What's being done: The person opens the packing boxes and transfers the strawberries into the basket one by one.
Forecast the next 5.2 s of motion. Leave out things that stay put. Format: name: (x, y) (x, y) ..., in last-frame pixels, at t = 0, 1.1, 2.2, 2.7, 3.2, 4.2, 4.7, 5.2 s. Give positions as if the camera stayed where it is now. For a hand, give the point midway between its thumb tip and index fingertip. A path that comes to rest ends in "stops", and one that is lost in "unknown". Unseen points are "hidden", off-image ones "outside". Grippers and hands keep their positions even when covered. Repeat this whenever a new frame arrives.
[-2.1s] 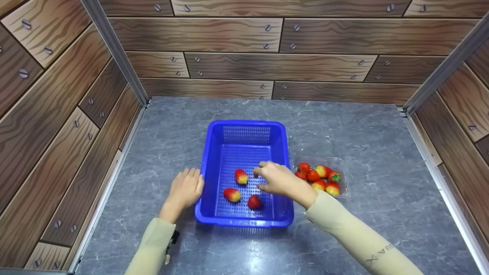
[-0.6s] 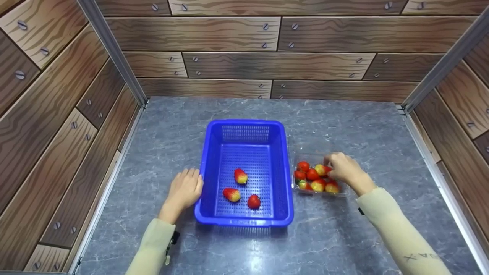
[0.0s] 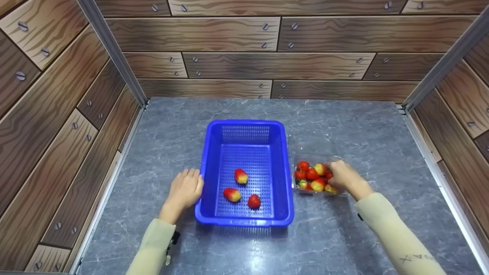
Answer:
red strawberry with green cap: (330, 174) (330, 167) (300, 149) (276, 150) (265, 168) (260, 183) stops
right hand: (334, 178) (333, 172) (305, 154) (282, 155) (271, 172) (266, 184) stops

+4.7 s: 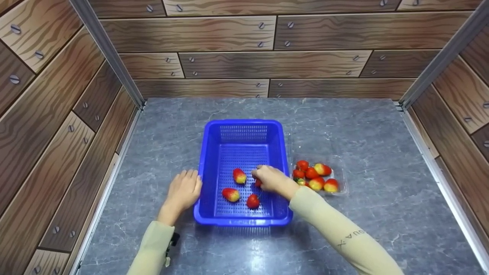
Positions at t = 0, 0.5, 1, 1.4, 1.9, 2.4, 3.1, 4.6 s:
right hand: (265, 184) (267, 184) (269, 174) (282, 161) (314, 159) (337, 180) (333, 187) (331, 185)

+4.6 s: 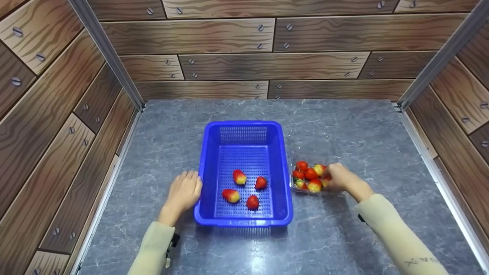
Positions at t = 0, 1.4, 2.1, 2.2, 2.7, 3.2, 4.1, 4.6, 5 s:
red and yellow strawberry: (326, 181) (289, 152) (265, 158) (263, 160) (258, 169) stops
right hand: (330, 186) (292, 157) (270, 163) (268, 165) (264, 172) (266, 172) (263, 172) (260, 169) (257, 161)

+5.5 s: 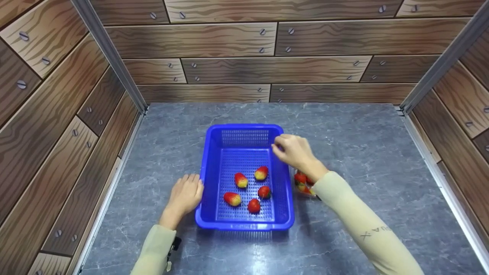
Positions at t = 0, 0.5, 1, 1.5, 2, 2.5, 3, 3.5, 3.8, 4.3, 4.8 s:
red and yellow strawberry: (324, 174) (324, 174) (323, 175) (322, 175) (322, 178) (322, 176) (321, 164) (304, 151) (291, 147) (269, 151) (252, 155)
right hand: (282, 150) (306, 154) (323, 171) (326, 179) (327, 183) (327, 180) (324, 168) (308, 156) (296, 152) (274, 154) (258, 159)

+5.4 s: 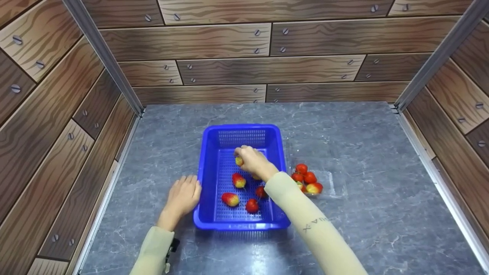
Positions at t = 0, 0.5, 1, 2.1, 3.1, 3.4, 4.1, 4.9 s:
red and yellow strawberry: (240, 160) (242, 166) (242, 169) (245, 172) stops
right hand: (246, 164) (250, 171) (249, 173) (250, 165) (295, 156) (307, 167) (312, 179) (315, 178)

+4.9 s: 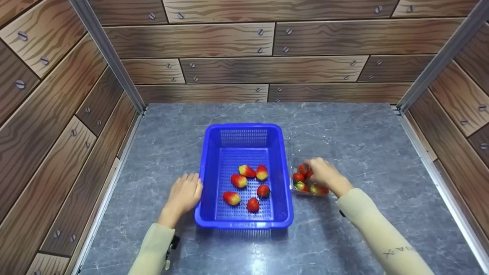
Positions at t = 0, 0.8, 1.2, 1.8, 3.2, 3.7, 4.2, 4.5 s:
small red strawberry: (309, 173) (302, 163) (287, 160) (259, 168) (249, 187) (250, 187) (254, 188) (254, 188)
right hand: (316, 178) (309, 168) (292, 164) (267, 174) (257, 191) (258, 190) (262, 180) (268, 174)

